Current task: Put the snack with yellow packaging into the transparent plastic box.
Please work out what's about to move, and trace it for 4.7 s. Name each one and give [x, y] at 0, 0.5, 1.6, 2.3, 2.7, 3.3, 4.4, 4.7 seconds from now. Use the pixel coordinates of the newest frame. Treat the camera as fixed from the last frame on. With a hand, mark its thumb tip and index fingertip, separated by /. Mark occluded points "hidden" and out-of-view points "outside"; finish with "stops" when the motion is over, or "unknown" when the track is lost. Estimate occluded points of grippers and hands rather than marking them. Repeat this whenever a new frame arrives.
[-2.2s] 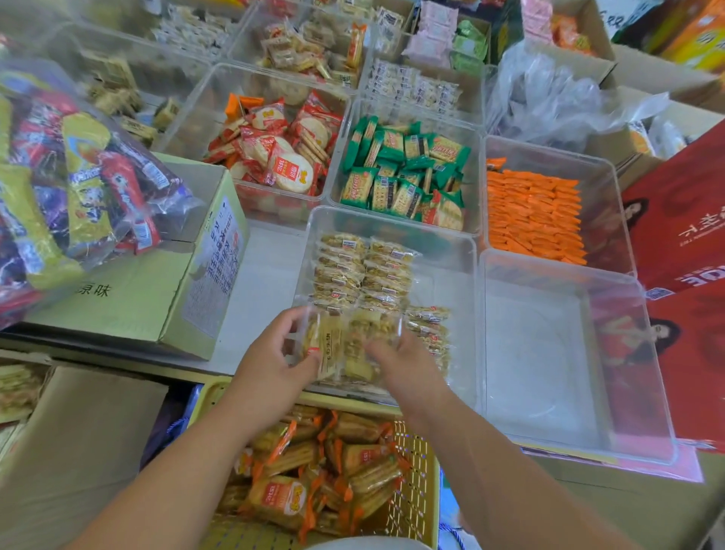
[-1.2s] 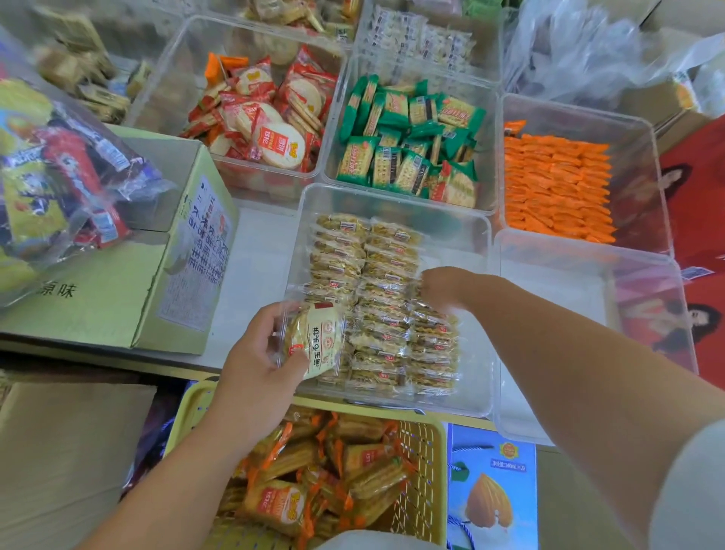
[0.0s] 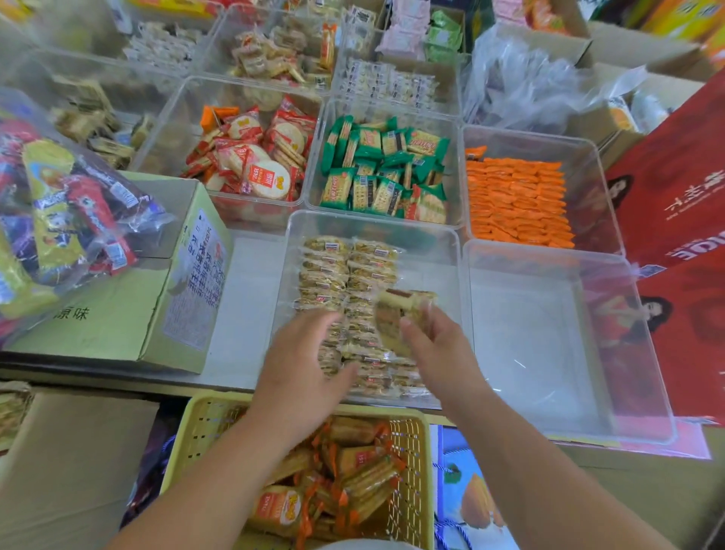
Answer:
yellow wrapped cracker packet: [401, 319] [412, 279] [409, 289] hidden hidden hidden hidden hidden
left hand: [362, 363]/[342, 310] [327, 361]/[270, 300] [324, 355]/[274, 301] outside outside outside outside/[37, 488] [30, 525]/[50, 433]
right hand: [401, 317]/[396, 317] [435, 276]/[413, 269] [404, 309]/[406, 286] outside/[125, 501] outside outside outside outside

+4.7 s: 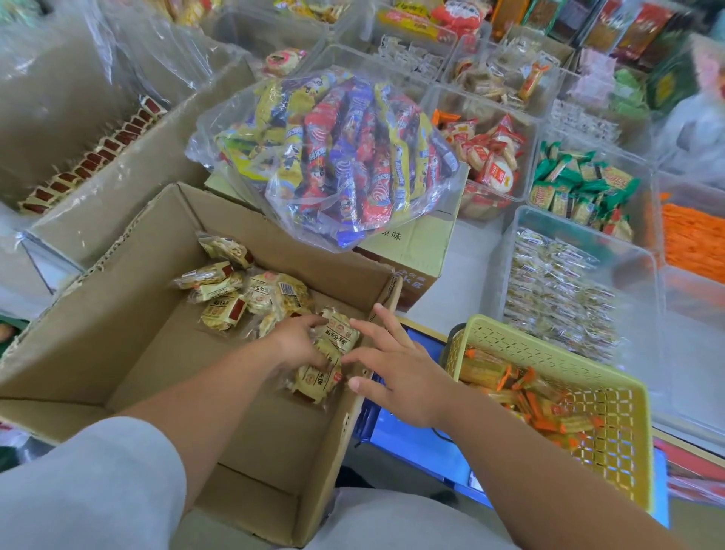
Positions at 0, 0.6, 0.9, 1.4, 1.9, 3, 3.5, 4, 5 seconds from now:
yellow wrapped cracker packet: [316, 378] [322, 381] [321, 382] [292, 368] [605, 487] [592, 294] [578, 293] [584, 292] [585, 311]
yellow wrapped cracker packet: [336, 335] [338, 337] [337, 338] [298, 299] [574, 376] [668, 273] [605, 277] [589, 284] [648, 275]
left hand: [329, 371]/[327, 317] [330, 370]/[333, 332] [332, 369]/[327, 331] [289, 350]/[289, 304] [567, 453]/[530, 381] [565, 283]/[554, 276] [557, 289]/[543, 274] [561, 293]/[553, 273] [579, 290]/[559, 285]
right hand: [349, 378]/[341, 363] [349, 378]/[340, 362] [349, 377]/[339, 361] [350, 378]/[358, 292] [557, 389]/[534, 339] [680, 290]/[668, 272] [631, 280]/[609, 275] [592, 284]/[588, 289] [596, 326]/[582, 289]

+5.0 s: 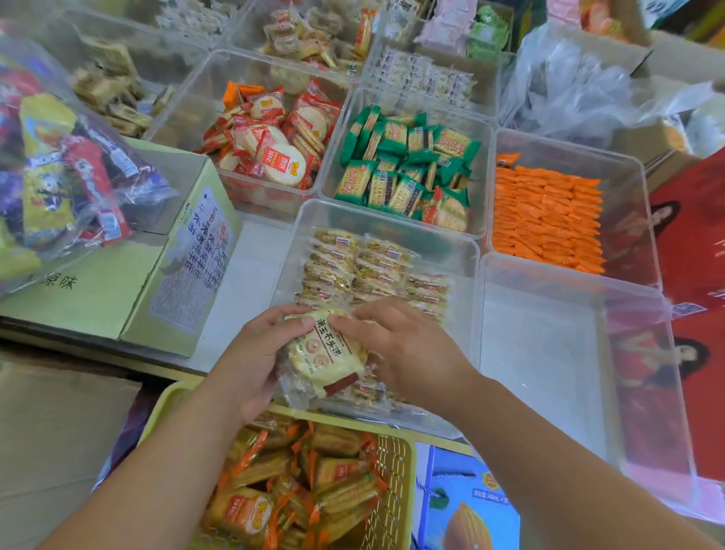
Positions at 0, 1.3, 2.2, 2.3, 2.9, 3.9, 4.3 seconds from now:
yellow wrapped cracker packet: [326, 354] [421, 262] hidden hidden [429, 268] stops
yellow wrapped cracker packet: [304, 376] [310, 347] [312, 346] [311, 345] [308, 331] [337, 461] [290, 425]
left hand: [314, 325]/[317, 313] [292, 307]/[307, 309] [294, 302]/[307, 304] [295, 304]/[308, 305] [284, 325]/[294, 309] [304, 439]/[276, 472] [255, 421]/[246, 416]
right hand: [372, 360]/[337, 317] [442, 265]/[432, 260] [387, 282]/[428, 253] [385, 283]/[425, 254] [357, 309]/[373, 253] [363, 425]/[360, 445] [320, 398]/[311, 411]

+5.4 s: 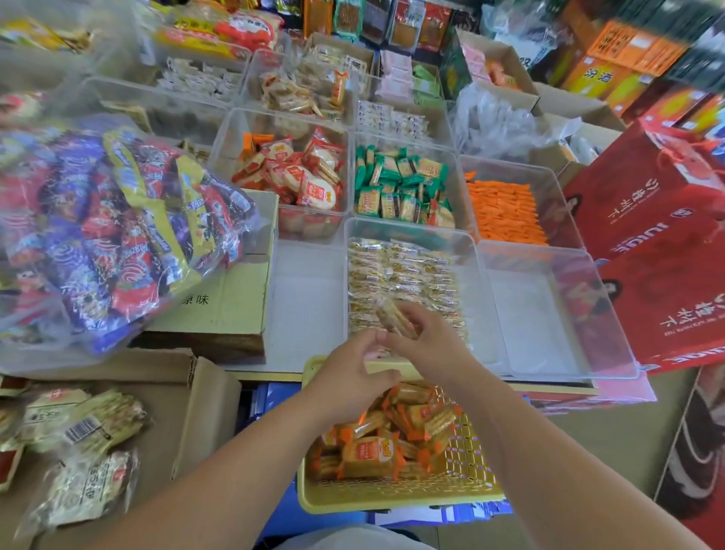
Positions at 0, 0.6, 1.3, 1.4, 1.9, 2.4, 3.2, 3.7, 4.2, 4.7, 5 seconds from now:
yellow wrapped cracker packet: [395, 320] [372, 343] hidden hidden hidden hidden hidden hidden hidden hidden hidden
yellow wrapped cracker packet: [100, 423] [100, 423] [100, 423] [100, 423] [100, 423] [100, 423] [108, 430] [295, 451] [437, 410] [439, 389] [418, 361]
yellow wrapped cracker packet: [86, 488] [86, 488] [86, 488] [86, 488] [86, 488] [140, 463] [100, 494] [201, 448] [395, 410] [367, 409] [380, 395]
left hand: [401, 371]/[400, 343] [369, 386]/[349, 357] [249, 512]/[207, 487] outside/[148, 534] [37, 469]/[10, 495] [125, 420]/[101, 445] [97, 453]/[72, 448] [249, 493]/[247, 463] [375, 450]/[383, 411] [361, 415]/[353, 388] [382, 389]/[371, 363]
right hand: [379, 331]/[384, 311] [381, 345]/[366, 332] [294, 412]/[280, 363] [252, 474]/[232, 420] [137, 498]/[144, 474] [144, 488]/[141, 466] [131, 492]/[128, 443] [302, 421]/[273, 398] [452, 406]/[429, 371] [439, 398]/[441, 359] [434, 386]/[409, 343]

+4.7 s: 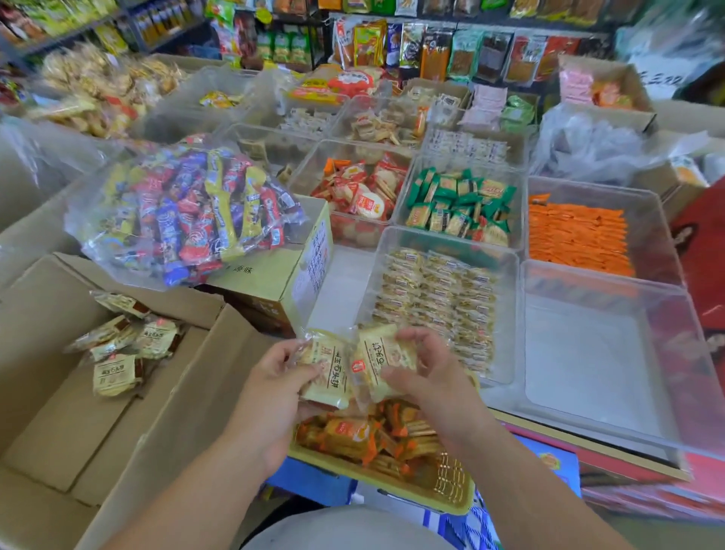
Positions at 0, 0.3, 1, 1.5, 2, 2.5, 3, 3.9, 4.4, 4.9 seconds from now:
yellow wrapped cracker packet: [384, 362] [368, 330] [389, 300] [381, 316] hidden hidden hidden hidden hidden hidden
yellow wrapped cracker packet: [326, 369] [341, 361] [311, 348] [323, 336] [402, 298] [382, 318] [378, 315] hidden hidden hidden
yellow wrapped cracker packet: [117, 374] [117, 374] [117, 374] [117, 374] [117, 374] [117, 374] [117, 374] [117, 374] [117, 374] [143, 355]
left hand: [316, 369]/[316, 346] [340, 354]/[336, 330] [292, 337]/[297, 324] [301, 325]/[310, 314] [334, 278]/[342, 289] [369, 330]/[352, 314] [355, 326]/[337, 301] [82, 400]/[53, 372] [89, 315]/[112, 338] [120, 322]/[123, 337]
right hand: [379, 368]/[393, 336] [360, 344]/[379, 322] [402, 315]/[384, 294] [380, 321]/[382, 305] [405, 309]/[408, 296] [382, 311]/[383, 299] [376, 307]/[383, 291] [135, 399]/[165, 384] [144, 399]/[174, 389] [143, 395]/[167, 388]

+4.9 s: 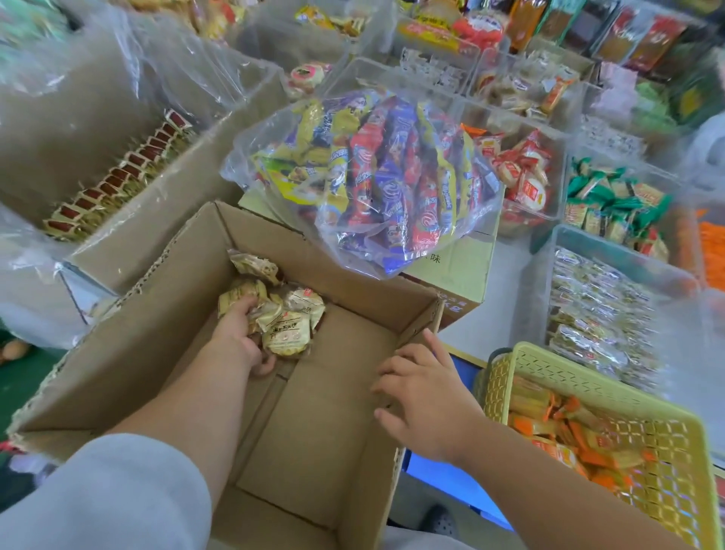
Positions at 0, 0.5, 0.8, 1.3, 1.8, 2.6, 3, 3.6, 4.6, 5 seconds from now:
bunch of yellow cracker packets: [247, 303] [259, 320] [300, 347] [433, 388] [435, 405] [322, 405] [321, 399] [501, 412] [600, 374] [559, 316]
yellow wrapped cracker packet: [288, 333] [304, 363] [369, 389] [524, 462] [488, 443] [429, 418] [434, 416] [622, 454] [714, 450] [689, 381]
left hand: [269, 294]/[270, 312] [281, 317]/[283, 332] [325, 362]/[330, 364] [463, 399]/[463, 398] [464, 440]/[436, 428] [343, 427]/[323, 414] [342, 427]/[308, 401] [535, 455]/[536, 414] [642, 388]/[624, 365] [582, 320]/[583, 311]
right hand: [373, 407]/[370, 392] [373, 413]/[363, 376] [438, 409]/[428, 343] [540, 440]/[511, 401] [529, 424]/[515, 405] [424, 425]/[433, 380] [438, 421]/[447, 404] [629, 393]/[605, 410] [707, 430]/[713, 402] [685, 385]/[693, 370]

